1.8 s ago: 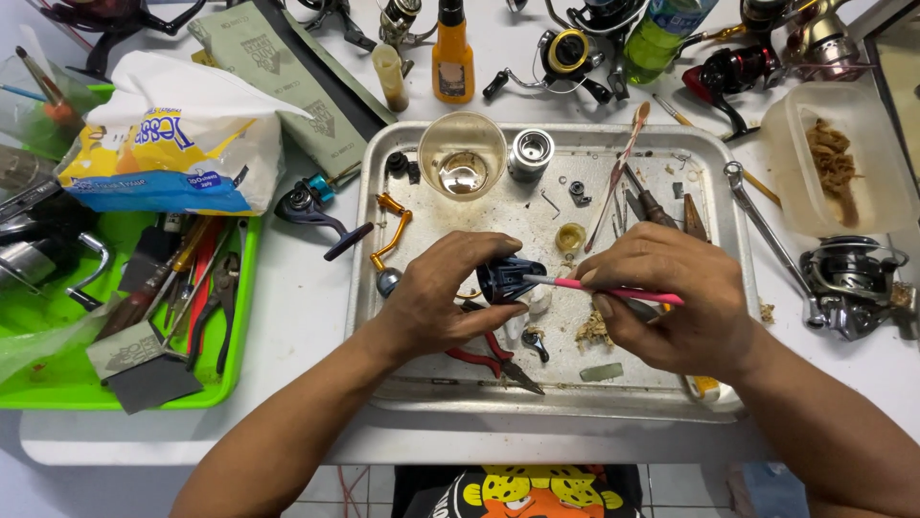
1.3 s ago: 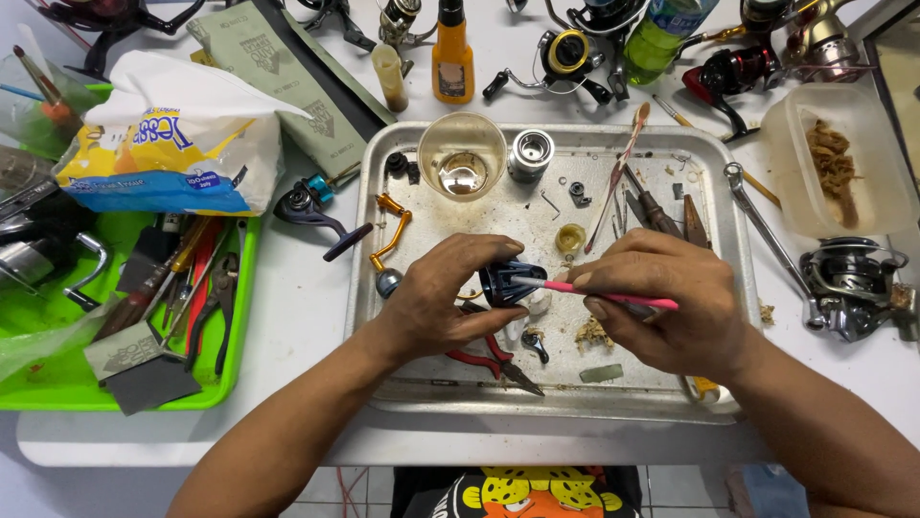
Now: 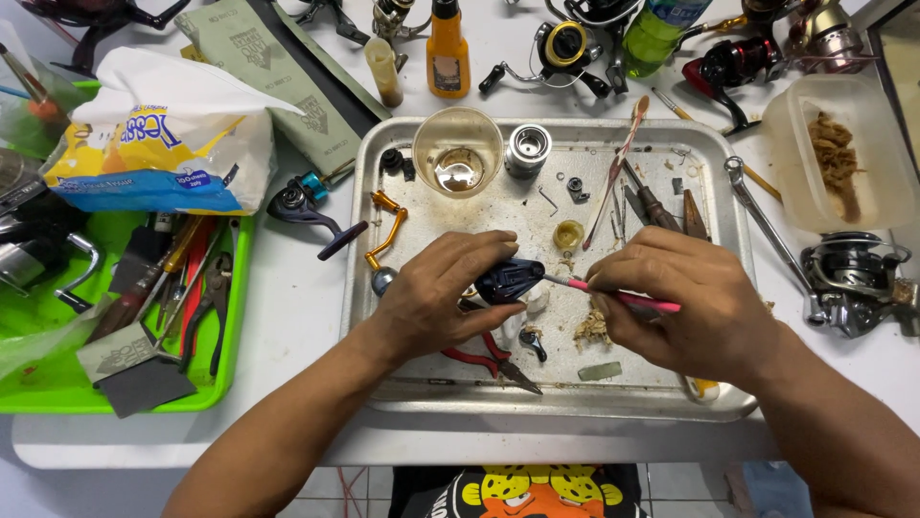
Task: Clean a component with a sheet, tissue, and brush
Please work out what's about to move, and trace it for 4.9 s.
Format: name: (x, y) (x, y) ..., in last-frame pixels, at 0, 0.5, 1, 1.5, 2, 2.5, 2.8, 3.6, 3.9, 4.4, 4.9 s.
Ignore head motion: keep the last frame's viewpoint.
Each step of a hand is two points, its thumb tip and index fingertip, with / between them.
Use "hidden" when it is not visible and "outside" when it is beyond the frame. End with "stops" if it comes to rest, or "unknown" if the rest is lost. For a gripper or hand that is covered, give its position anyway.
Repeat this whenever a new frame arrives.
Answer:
pink-handled small brush: (607, 292) (606, 289) (609, 290) (593, 307) (612, 282) (608, 277) (618, 285) (611, 290) (614, 286) (624, 285) (624, 290)
right hand: (589, 299)/(596, 283) (597, 295)/(587, 282) (601, 299)/(592, 295) (583, 311)/(582, 298) (599, 285)/(600, 277) (596, 284)/(596, 274) (616, 289)/(608, 277) (604, 299)/(593, 286) (600, 297)/(597, 278) (614, 292)/(608, 281) (621, 297)/(611, 282)

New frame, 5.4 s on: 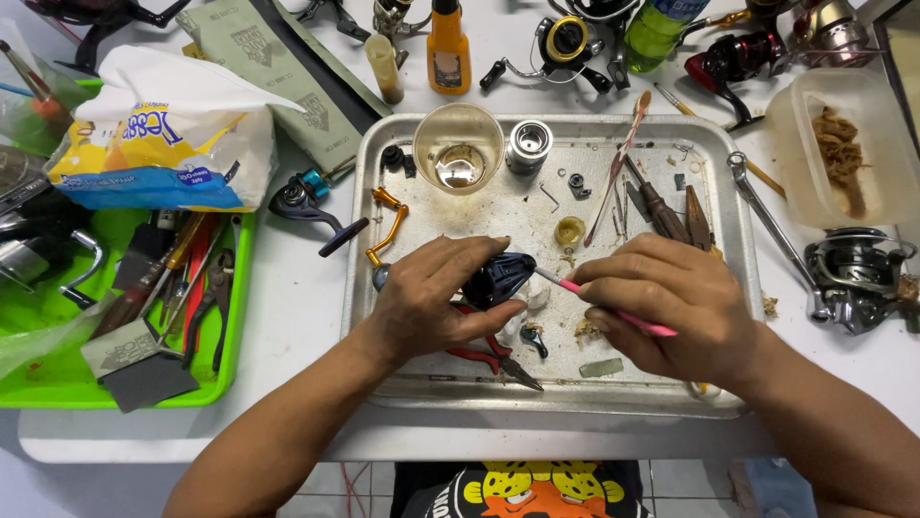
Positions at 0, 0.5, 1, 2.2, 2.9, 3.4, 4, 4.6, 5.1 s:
dark blue reel rotor: (497, 279) (501, 279) (501, 282) (507, 282) (513, 281) (519, 288) stops
pink-handled small brush: (599, 299) (611, 287) (574, 318) (604, 304) (624, 289) (627, 293) (621, 302) (618, 300) (602, 299)
left hand: (524, 304)/(503, 245) (521, 304)/(504, 245) (528, 303)/(507, 247) (531, 312)/(505, 253) (530, 302)/(510, 252) (533, 312)/(516, 259) stops
right hand: (589, 314)/(583, 288) (600, 299)/(596, 283) (553, 331)/(570, 312) (594, 317)/(592, 290) (613, 292)/(613, 279) (616, 301)/(614, 282) (609, 310)/(605, 293) (609, 302)/(605, 294) (603, 306)/(583, 293)

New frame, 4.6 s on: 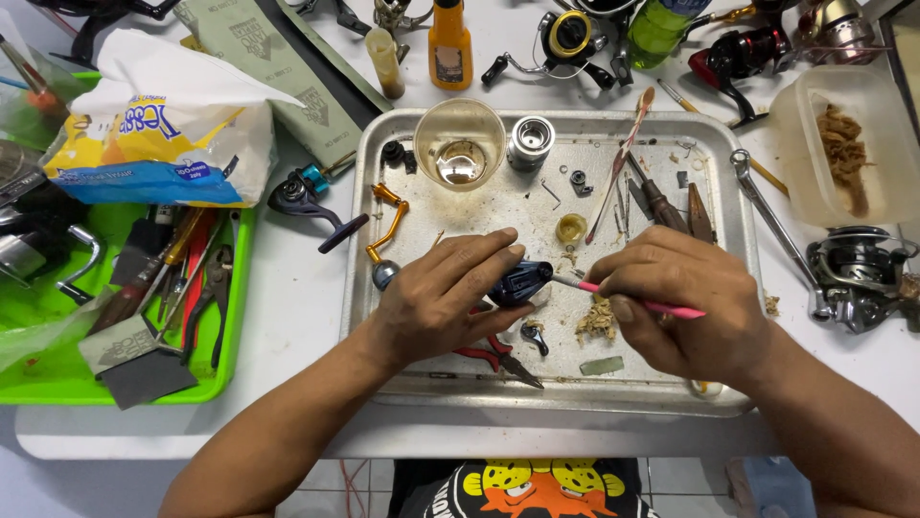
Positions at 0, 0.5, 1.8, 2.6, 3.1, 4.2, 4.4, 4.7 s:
dark blue reel rotor: (517, 282) (520, 286) (477, 237) (462, 222) (465, 232) (471, 247) (483, 266) (494, 291)
pink-handled small brush: hidden hidden hidden (654, 271) (620, 297) (586, 257) stops
thin bent metal pin: (618, 216) (618, 216) (618, 216) (618, 216) (618, 216) (612, 216) (621, 220) (602, 289)
left hand: (536, 305)/(517, 250) (535, 310)/(521, 252) (498, 263)/(468, 207) (479, 246)/(451, 192) (484, 255)/(459, 201) (487, 264)/(472, 213) (485, 287)/(494, 237) (494, 311)/(523, 275)
right hand: (611, 298)/(607, 290) (605, 302)/(585, 289) (723, 203)/(714, 192) (650, 250)/(637, 231) (608, 271)/(619, 261) (612, 219)/(629, 211) (630, 229)/(629, 224) (608, 281)/(612, 268)

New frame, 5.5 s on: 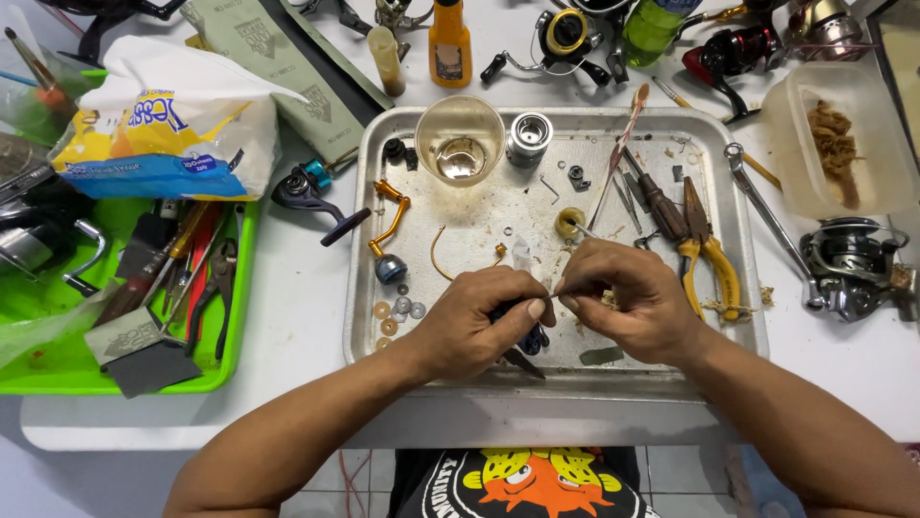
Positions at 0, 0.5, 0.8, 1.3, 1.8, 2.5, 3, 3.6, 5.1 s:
dark blue reel rotor: (515, 319) (490, 295) (479, 287) (482, 286) (480, 290) (482, 288) (484, 286) (492, 293) (489, 295)
pink-handled small brush: (586, 233) (604, 255) (609, 255) (639, 221) (639, 222) (631, 227) (650, 221) (633, 269) (630, 286)
thin bent metal pin: (553, 294) (524, 262) (508, 243) (512, 244) (511, 246) (514, 246) (518, 248) (527, 261) (525, 262)
left hand: (542, 302)/(555, 306) (513, 270)/(527, 282) (498, 257)/(514, 269) (498, 258)/(516, 273) (499, 252)/(514, 268) (500, 251)/(517, 270) (506, 261)/(517, 279) (517, 278)/(525, 279) (514, 278)/(519, 280)
right hand: (562, 298)/(557, 291) (602, 232)/(613, 222) (608, 262)/(632, 242) (634, 227)/(643, 194) (619, 213)/(604, 211) (607, 230)/(601, 220) (635, 225)/(631, 212) (620, 282)/(616, 256) (615, 289)/(613, 274)

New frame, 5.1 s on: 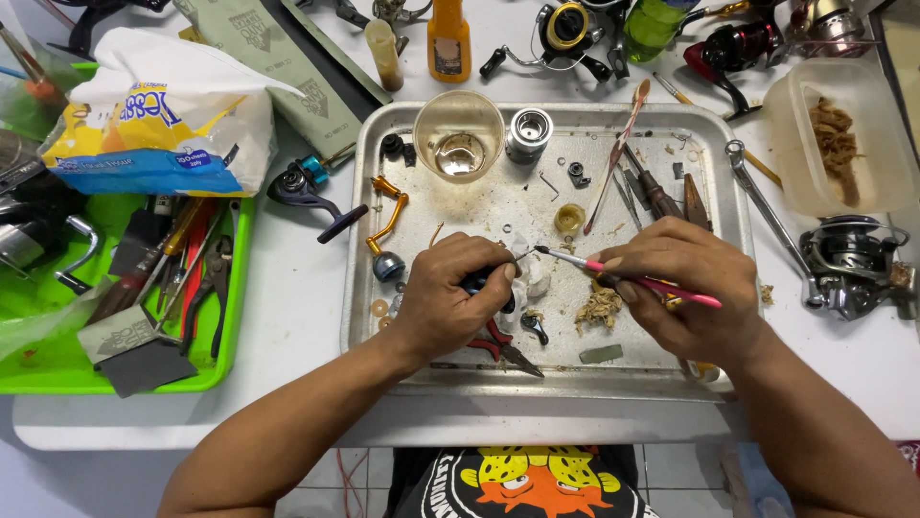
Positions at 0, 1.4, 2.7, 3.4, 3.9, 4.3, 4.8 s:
dark blue reel rotor: (486, 288) (490, 293) (487, 293) (487, 292) (487, 291) (492, 304) (503, 312)
pink-handled small brush: (628, 276) (617, 290) (602, 296) (594, 303) (631, 278) (607, 257) (584, 263)
thin bent metal pin: (522, 255) (523, 255) (523, 255) (524, 255) (527, 256) (537, 268) (545, 281)
left hand: (511, 271)/(516, 273) (514, 270)/(526, 283) (510, 270)/(522, 276) (522, 274)/(524, 274) (516, 275)/(521, 277) (524, 278)/(536, 288) (534, 290)/(541, 302)
right hand: (613, 282)/(611, 267) (607, 297)/(603, 275) (595, 301)/(579, 294) (584, 304)/(567, 297) (622, 285)/(613, 270) (574, 276)/(566, 267) (577, 276)/(564, 279)

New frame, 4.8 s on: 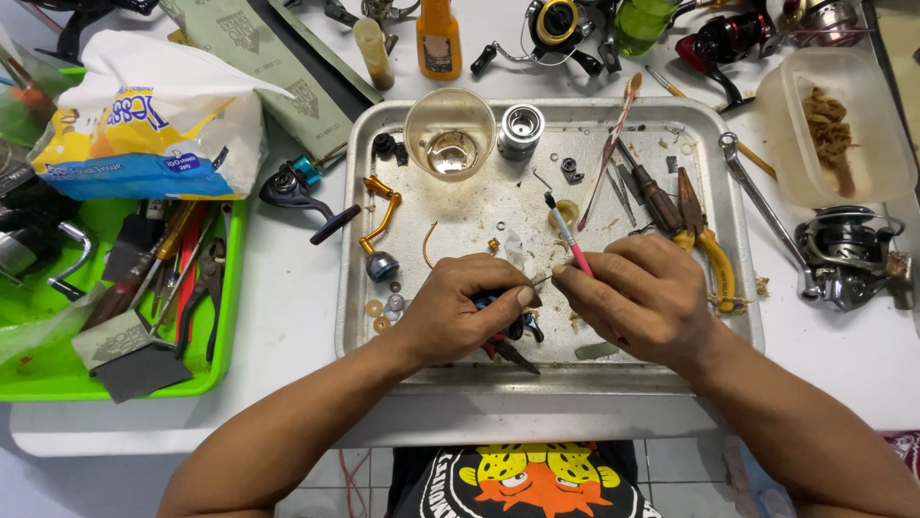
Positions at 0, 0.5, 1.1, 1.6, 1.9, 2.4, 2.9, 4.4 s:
dark blue reel rotor: (500, 311) (500, 289) (522, 287) (524, 295) (522, 300) (503, 289) (503, 304) (504, 303)
pink-handled small brush: (581, 260) (607, 268) (594, 285) (589, 290) (598, 277) (666, 204) (628, 200) (632, 206)
thin bent metal pin: (542, 279) (549, 282) (553, 288) (545, 297) (542, 309) hidden hidden hidden
left hand: (530, 288)/(538, 300) (542, 325)/(512, 266) (541, 305)/(528, 262) (538, 312)/(535, 269) (541, 328)/(534, 277) (545, 331)/(515, 272) (545, 325)/(518, 287) (544, 327)/(519, 286)
right hand: (573, 273)/(561, 276) (578, 282)/(570, 278) (571, 293)/(569, 292) (568, 293)/(562, 301) (553, 306)/(566, 288) (645, 212)/(633, 190) (601, 204)/(600, 198) (615, 210)/(624, 203)

